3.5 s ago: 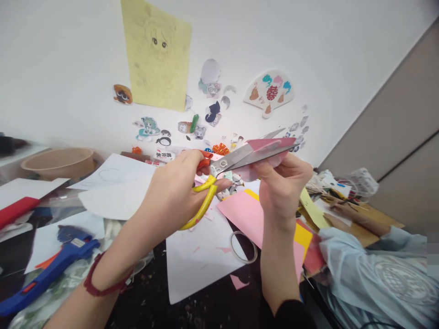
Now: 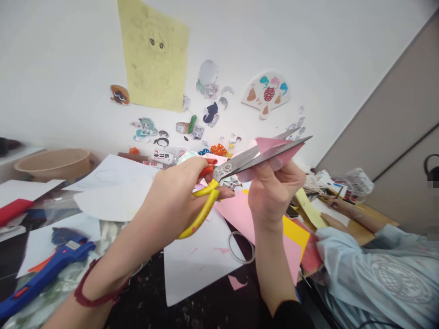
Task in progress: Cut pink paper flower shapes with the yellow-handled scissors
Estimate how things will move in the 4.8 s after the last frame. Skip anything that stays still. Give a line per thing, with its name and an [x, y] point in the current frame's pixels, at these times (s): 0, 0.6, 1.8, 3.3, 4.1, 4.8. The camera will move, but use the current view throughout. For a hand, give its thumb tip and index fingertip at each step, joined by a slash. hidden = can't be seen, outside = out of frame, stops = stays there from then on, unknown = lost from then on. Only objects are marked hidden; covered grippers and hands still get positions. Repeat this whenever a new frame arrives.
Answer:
yellow-handled scissors: [224, 170] [224, 171] [223, 171] [186, 133] [170, 131] [197, 139]
folded pink paper with flower template: [275, 155] [274, 155] [273, 156] [209, 183] [206, 167] [214, 185]
left hand: [227, 184]/[200, 187] [229, 184]/[202, 187] [226, 187]/[194, 191] [215, 176]/[187, 174] [210, 161]/[181, 169] [217, 180]/[189, 176]
right hand: [255, 160]/[258, 172] [255, 162]/[261, 176] [256, 160]/[261, 177] [204, 188]/[205, 185] [200, 172]/[204, 172] [205, 188]/[206, 186]

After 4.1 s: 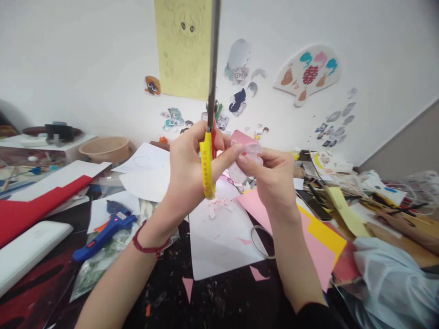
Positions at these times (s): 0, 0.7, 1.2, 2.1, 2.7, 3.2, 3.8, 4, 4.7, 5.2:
yellow-handled scissors: [211, 114] [235, 125] [217, 116] [180, 119] [185, 123] [202, 117] [243, 129] [256, 151] [259, 156] [259, 156]
folded pink paper with flower template: [244, 154] [249, 175] [250, 161] [253, 150] [254, 150] [262, 153] [314, 140] [329, 138] [322, 141] [321, 142]
left hand: [250, 148]/[218, 155] [253, 170]/[224, 164] [250, 156]/[221, 160] [242, 145]/[213, 155] [247, 147]/[216, 159] [253, 146]/[224, 160] [263, 160]/[235, 149] [274, 167]/[248, 165] [276, 167]/[252, 167] [274, 167]/[249, 168]
right hand: [236, 159]/[239, 161] [239, 177]/[239, 175] [239, 166]/[244, 173] [249, 151]/[249, 154] [246, 153]/[247, 159] [249, 156]/[252, 163] [304, 137]/[302, 150] [320, 136]/[312, 151] [312, 140]/[315, 151] [313, 141]/[314, 152]

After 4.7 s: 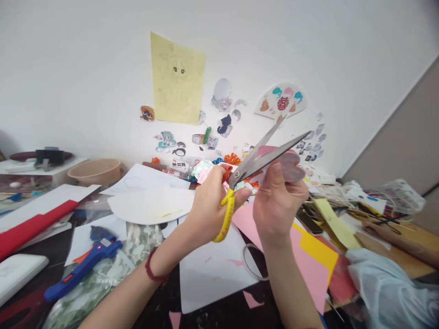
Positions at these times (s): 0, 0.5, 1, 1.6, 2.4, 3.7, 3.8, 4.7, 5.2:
yellow-handled scissors: [237, 176] [237, 176] [239, 177] [238, 176] [237, 176] [215, 154] [208, 152] [219, 181] [223, 185]
folded pink paper with flower template: [278, 164] [277, 165] [280, 165] [279, 165] [282, 166] [275, 164] [264, 167] [258, 160] [260, 161]
left hand: [250, 185]/[232, 186] [248, 185]/[230, 186] [249, 190]/[236, 178] [247, 186]/[232, 185] [248, 186]/[230, 187] [223, 158]/[218, 180] [229, 164]/[216, 178] [224, 190]/[217, 189] [228, 195]/[220, 190]
right hand: [272, 164]/[274, 172] [272, 164]/[274, 173] [272, 164]/[275, 172] [271, 165]/[270, 172] [273, 164]/[272, 172] [264, 165]/[272, 178] [252, 169]/[258, 179] [248, 161]/[253, 162] [249, 163]/[252, 164]

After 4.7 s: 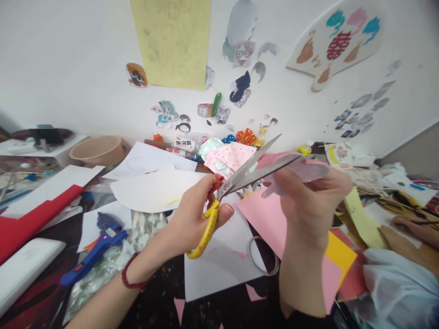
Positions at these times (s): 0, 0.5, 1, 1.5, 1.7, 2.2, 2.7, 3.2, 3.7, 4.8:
yellow-handled scissors: [225, 187] [231, 195] [230, 196] [230, 195] [231, 196] [231, 195] [232, 196] [232, 197] [234, 199] [236, 210]
folded pink paper with flower template: [293, 171] [298, 179] [292, 180] [297, 182] [299, 182] [300, 183] [296, 182] [300, 183] [309, 192] [311, 202]
left hand: [231, 205]/[222, 197] [236, 214]/[226, 200] [235, 213]/[225, 201] [233, 210]/[220, 200] [231, 213]/[218, 202] [232, 211]/[219, 199] [235, 211]/[220, 205] [228, 212]/[217, 202] [235, 215]/[216, 205] [230, 225]/[214, 211]
right hand: [273, 170]/[282, 174] [275, 177]/[280, 180] [271, 180]/[272, 192] [274, 183]/[280, 196] [274, 184]/[281, 188] [277, 184]/[285, 194] [277, 183]/[279, 201] [278, 184]/[283, 195] [283, 192]/[289, 191] [298, 202]/[301, 195]

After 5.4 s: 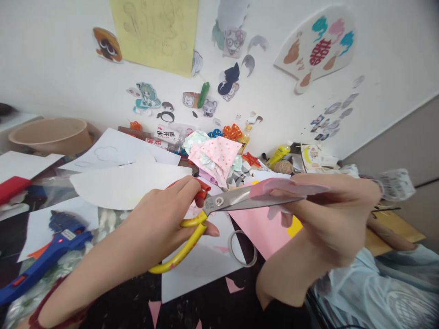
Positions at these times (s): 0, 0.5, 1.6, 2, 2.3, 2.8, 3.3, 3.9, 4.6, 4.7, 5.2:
yellow-handled scissors: [218, 202] [218, 199] [174, 165] [178, 172] [171, 166] [172, 159] [201, 171] [182, 197] [175, 223] stops
folded pink paper with flower template: [286, 192] [285, 190] [223, 197] [212, 198] [209, 190] [211, 184] [271, 157] [225, 190] [208, 215] [208, 215] [207, 220]
left hand: [209, 214]/[197, 206] [205, 219]/[198, 200] [206, 193]/[182, 195] [197, 197]/[169, 198] [191, 188]/[162, 193] [190, 180]/[168, 184] [199, 187]/[186, 174] [182, 214]/[172, 198] [178, 237]/[166, 225] [178, 238]/[167, 226] [179, 241]/[167, 228]
right hand: [269, 193]/[275, 193] [271, 191]/[277, 189] [210, 203]/[213, 202] [198, 202]/[201, 207] [190, 200]/[200, 208] [190, 196]/[198, 203] [246, 158]/[248, 173] [214, 198]/[214, 198] [196, 224]/[197, 223] [196, 225]/[198, 221] [194, 226]/[196, 226]

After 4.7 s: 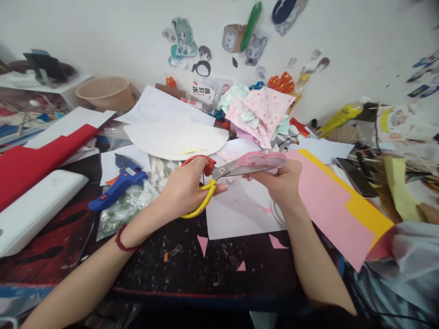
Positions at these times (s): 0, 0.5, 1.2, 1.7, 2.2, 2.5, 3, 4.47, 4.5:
yellow-handled scissors: [221, 171] [221, 173] [222, 174] [222, 175] [223, 176] [224, 175] [223, 174] [210, 161] [211, 162]
folded pink paper with flower template: [262, 162] [261, 166] [261, 166] [262, 166] [263, 165] [264, 165] [262, 165] [240, 173] [240, 172]
left hand: [224, 186]/[212, 173] [224, 189]/[211, 176] [224, 189]/[211, 178] [222, 190]/[207, 184] [223, 190]/[208, 184] [224, 189]/[211, 182] [223, 189]/[210, 181] [226, 178]/[211, 177] [225, 178]/[211, 177]
right hand: [245, 172]/[249, 168] [244, 172]/[247, 172] [244, 176]/[246, 171] [246, 175]/[249, 171] [245, 174]/[249, 174] [245, 172]/[249, 175] [244, 171]/[247, 173] [227, 182]/[229, 183] [226, 181]/[229, 183]

